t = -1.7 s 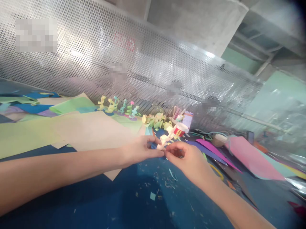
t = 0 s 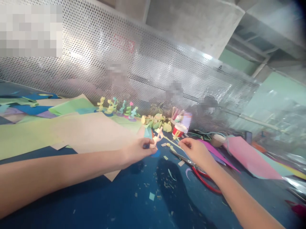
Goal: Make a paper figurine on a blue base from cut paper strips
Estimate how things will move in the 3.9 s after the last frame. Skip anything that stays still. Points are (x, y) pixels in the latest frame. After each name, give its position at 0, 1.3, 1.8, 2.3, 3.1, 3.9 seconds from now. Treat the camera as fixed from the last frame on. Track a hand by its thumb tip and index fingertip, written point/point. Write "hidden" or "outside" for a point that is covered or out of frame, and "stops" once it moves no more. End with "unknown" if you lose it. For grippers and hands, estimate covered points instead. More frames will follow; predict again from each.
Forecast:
peach paper figurine on a blue base: (156, 141) (156, 146) (155, 144) (154, 149) (152, 156) (155, 157)
small yellow folded paper piece: hidden (167, 136) (163, 140) (163, 142) (159, 143) (162, 143)
left hand: (160, 149)/(157, 148) (156, 153)/(156, 145) (156, 146)/(161, 152) unknown
right hand: (181, 143)/(179, 145) (169, 140)/(168, 134) (164, 144)/(163, 138) (163, 145)/(162, 139) (159, 146)/(160, 142) (162, 146)/(163, 143)

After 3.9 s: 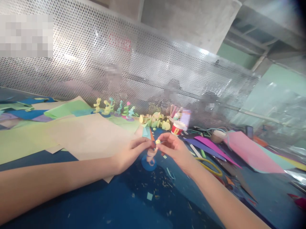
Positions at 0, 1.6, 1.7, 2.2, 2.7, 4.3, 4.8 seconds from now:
peach paper figurine on a blue base: (151, 156) (147, 155) (146, 155) (146, 152) (146, 151) (143, 154) (143, 152)
small yellow folded paper piece: (158, 142) (154, 143) (154, 142) (164, 162) stops
dark blue hot glue gun: (237, 188) (237, 188) (237, 188) (237, 188) (237, 188) hidden (183, 155)
left hand: (152, 142)/(155, 148) (153, 145)/(153, 143) (153, 143)/(153, 143) (150, 140)/(150, 142) (150, 139)/(149, 141) (150, 140)/(151, 142) (149, 139)/(148, 140)
right hand: (158, 145)/(159, 141) (152, 147)/(156, 143) (154, 145)/(156, 142) (177, 162)/(173, 154) (215, 169)/(216, 171) unknown

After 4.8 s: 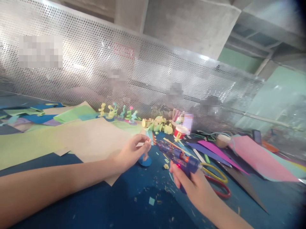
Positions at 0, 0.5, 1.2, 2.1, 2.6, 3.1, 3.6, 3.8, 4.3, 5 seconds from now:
small yellow folded paper piece: (166, 166) (166, 166) (166, 166) (166, 166) (166, 166) (166, 166) (166, 166) (166, 166) (165, 155) (159, 146)
dark blue hot glue gun: (179, 157) (177, 157) (177, 156) (178, 157) (178, 157) (233, 166) (243, 183) (243, 191) stops
left hand: (151, 143)/(149, 144) (151, 144)/(150, 144) (152, 144)/(151, 144) (152, 144)/(151, 145) (152, 144)/(151, 145) (153, 144)/(152, 146) (154, 146)/(153, 148) (154, 147)/(153, 147) (155, 147)/(154, 148) (155, 149)/(156, 148)
right hand: (172, 167)/(176, 180) (171, 166)/(177, 180) (171, 166)/(178, 182) (172, 166)/(178, 182) (172, 166)/(180, 182) (219, 172)/(221, 181) (232, 183)/(233, 179) (178, 169)/(172, 164) (166, 157)/(164, 154) (160, 149)/(162, 147)

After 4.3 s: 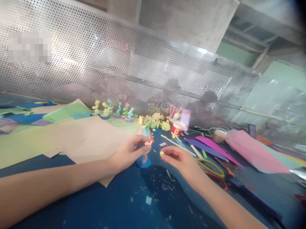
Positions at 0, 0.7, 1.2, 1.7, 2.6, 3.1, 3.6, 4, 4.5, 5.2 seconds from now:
peach paper figurine on a blue base: (144, 157) (146, 158) (146, 159) (146, 158) (156, 155) (156, 156) (155, 156) (156, 155) (156, 154) (154, 150)
small yellow folded paper piece: (162, 153) (155, 144) (154, 145) (154, 145) (160, 143) (161, 145) (161, 146) (163, 143) (163, 143) (155, 137)
left hand: (151, 145)/(150, 146) (152, 147)/(152, 147) (152, 148)/(151, 149) (152, 147)/(152, 147) (145, 155)/(150, 149) (147, 162)/(153, 148) (148, 163)/(154, 149) (147, 160)/(154, 149) (146, 159)/(153, 149) (145, 155)/(148, 147)
right hand: (163, 156)/(161, 151) (156, 147)/(159, 145) (155, 148)/(158, 146) (154, 149)/(158, 143) (161, 145)/(161, 143) (174, 136)/(171, 140) (163, 166)/(165, 165) (164, 161)/(164, 162) (161, 161)/(162, 160) (161, 153)/(162, 152)

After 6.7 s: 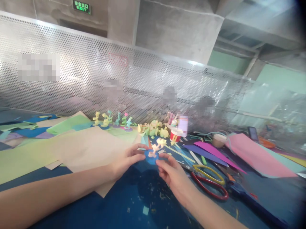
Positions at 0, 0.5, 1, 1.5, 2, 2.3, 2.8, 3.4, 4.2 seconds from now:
peach paper figurine on a blue base: (153, 152) (152, 152) (152, 154) (155, 153) (135, 123) (111, 122) (112, 123) (109, 122) (113, 127)
small yellow folded paper piece: (162, 142) (153, 137) (159, 137) (162, 136) (141, 113) (120, 113) hidden hidden hidden
left hand: (146, 156)/(150, 150) (147, 156)/(150, 151) (144, 152)/(147, 150) (150, 161)/(152, 152) (137, 134)/(134, 130) (119, 128)/(114, 125) (117, 129)/(112, 127) (115, 132)/(112, 129) (116, 135)/(115, 132)
right hand: (156, 159)/(160, 156) (158, 157)/(157, 159) (156, 162)/(156, 164) (158, 160)/(158, 163) (156, 159)/(155, 162) (152, 162)/(152, 167) (150, 163)/(152, 169) (150, 165)/(151, 171) (148, 168)/(150, 174)

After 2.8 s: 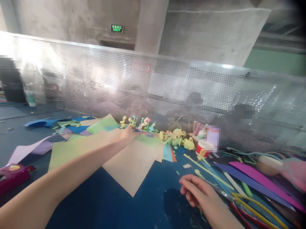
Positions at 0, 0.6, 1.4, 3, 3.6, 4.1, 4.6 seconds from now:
left hand: (141, 133)/(136, 130) (139, 136)/(136, 133) (139, 139)/(138, 136) (140, 137)/(140, 133) (137, 136)/(137, 136) (137, 136)/(137, 135) unknown
right hand: (180, 178)/(180, 185) (179, 179)/(179, 187) (177, 182)/(178, 189) (176, 182)/(176, 189) (177, 183)/(177, 191) (176, 184)/(177, 191) (177, 189)/(176, 193)

